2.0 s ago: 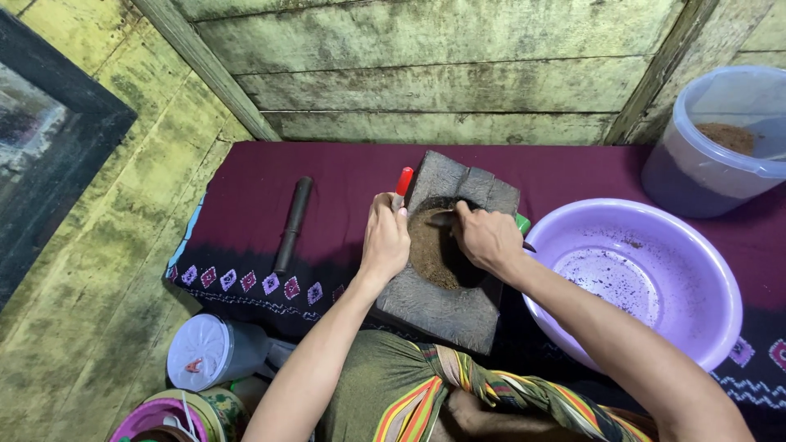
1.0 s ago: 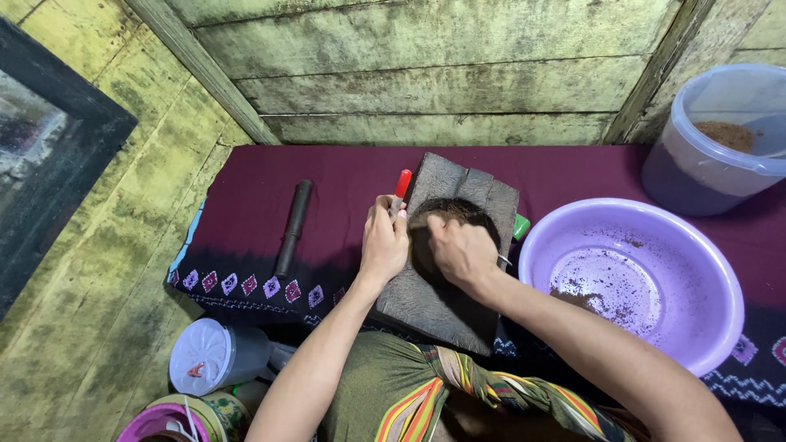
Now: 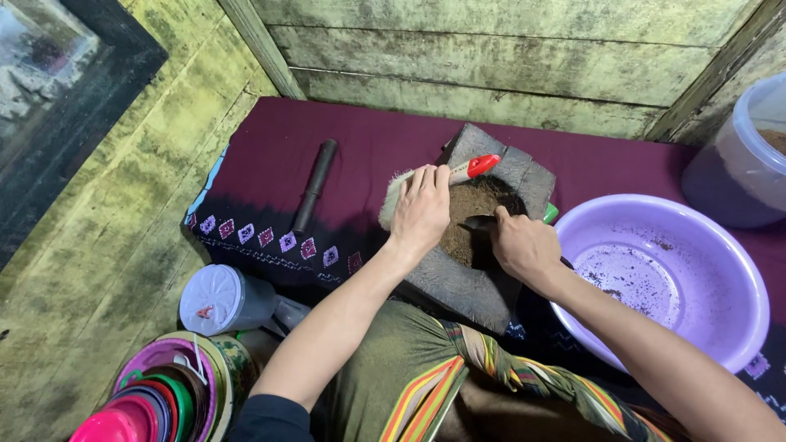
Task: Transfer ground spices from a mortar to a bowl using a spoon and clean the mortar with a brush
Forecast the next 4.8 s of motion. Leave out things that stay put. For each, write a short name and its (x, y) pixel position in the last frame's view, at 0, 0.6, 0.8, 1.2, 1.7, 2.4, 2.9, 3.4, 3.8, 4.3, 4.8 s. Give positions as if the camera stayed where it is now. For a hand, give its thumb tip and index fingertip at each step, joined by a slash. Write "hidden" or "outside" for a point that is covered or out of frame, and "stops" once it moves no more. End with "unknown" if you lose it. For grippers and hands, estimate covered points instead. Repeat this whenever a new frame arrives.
paintbrush with red-tipped handle: (432, 184) (431, 200) (435, 198) (550, 157) (454, 178) (448, 182) (442, 175) (440, 181) (427, 178) (426, 170) (423, 176)
metal spoon: (494, 227) (514, 233) (517, 240) (522, 240) (522, 234) (519, 228) (518, 222) (509, 223) (484, 216) (492, 211) (480, 203)
left hand: (434, 189)/(445, 174) (455, 200)/(449, 185) (474, 195)/(460, 176) (547, 181)/(548, 180) (458, 154)/(458, 139) (441, 154)/(444, 151) (429, 152)/(435, 154) (428, 158)/(431, 161) (424, 157)/(413, 162) (452, 166)/(431, 157) (436, 190)/(434, 175)
right hand: (506, 234)/(503, 220) (506, 233)/(499, 213) (505, 231)/(499, 221) (502, 232)/(508, 237) (506, 226)/(510, 223) (504, 235)/(512, 226) (496, 222)/(503, 213) (500, 228)/(508, 229) (480, 226)/(479, 213) (485, 211)/(494, 209) (476, 205)/(484, 203)

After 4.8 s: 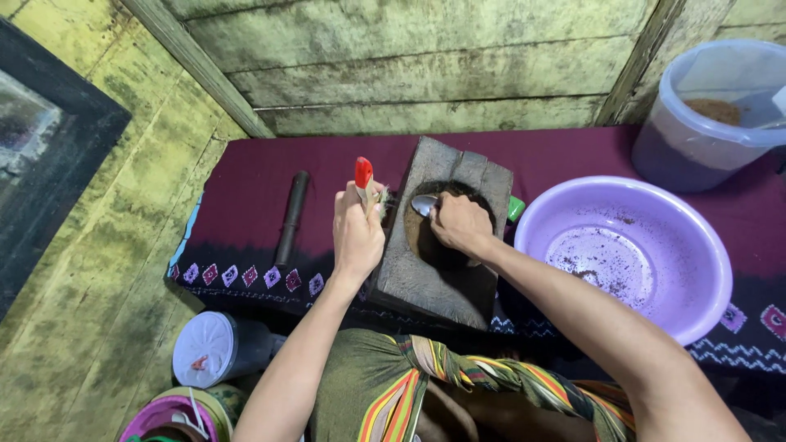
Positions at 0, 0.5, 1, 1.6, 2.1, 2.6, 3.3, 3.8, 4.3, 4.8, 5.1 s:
paintbrush with red-tipped handle: (368, 194) (380, 190) stops
metal spoon: (440, 209) (436, 241) (426, 225) (434, 213) (433, 248) (432, 229) (434, 229) (447, 239) (427, 245) (430, 223) (428, 248)
right hand: (435, 211)/(444, 208) (435, 239)/(437, 232) (418, 228)/(427, 224) (428, 217)/(437, 213) (429, 249)/(432, 238) (428, 234)/(436, 229) (430, 232)/(438, 225) (443, 241)/(441, 232) (427, 242)/(429, 239) (428, 226)/(433, 225) (426, 248)/(427, 245)

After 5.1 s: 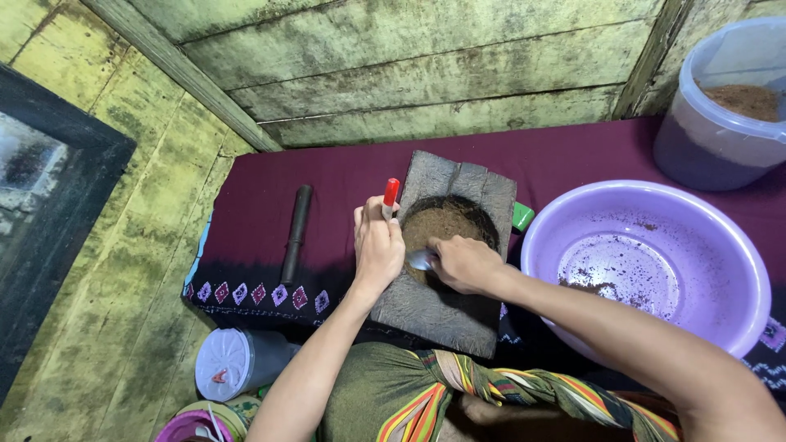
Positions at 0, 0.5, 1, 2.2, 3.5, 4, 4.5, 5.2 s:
metal spoon: (437, 260) (433, 236) (460, 259) (437, 260) (448, 264) (439, 258) (435, 247) (438, 263)
right hand: (434, 261)/(436, 258) (431, 240)/(432, 238) (455, 257)/(461, 256) (434, 260)/(432, 252) (436, 263)/(446, 258) (435, 258)/(440, 251) (433, 248)/(440, 242) (438, 261)/(440, 256)

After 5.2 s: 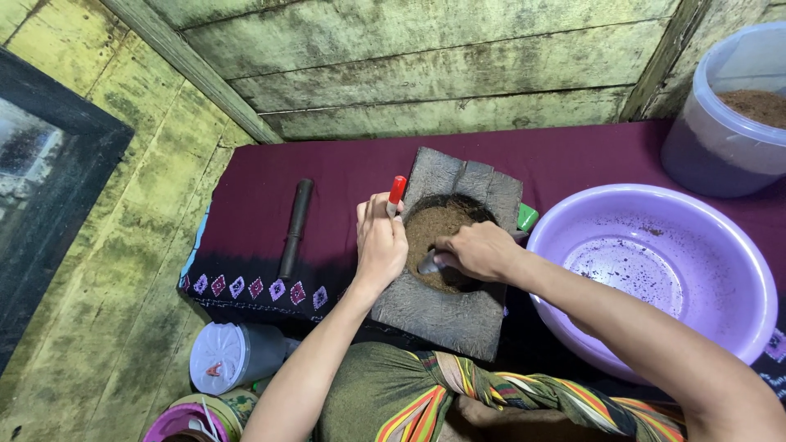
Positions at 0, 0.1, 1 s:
metal spoon: (445, 259) (456, 267) (449, 240)
right hand: (444, 257)/(446, 252) (453, 265)/(463, 259) (441, 241)/(453, 234)

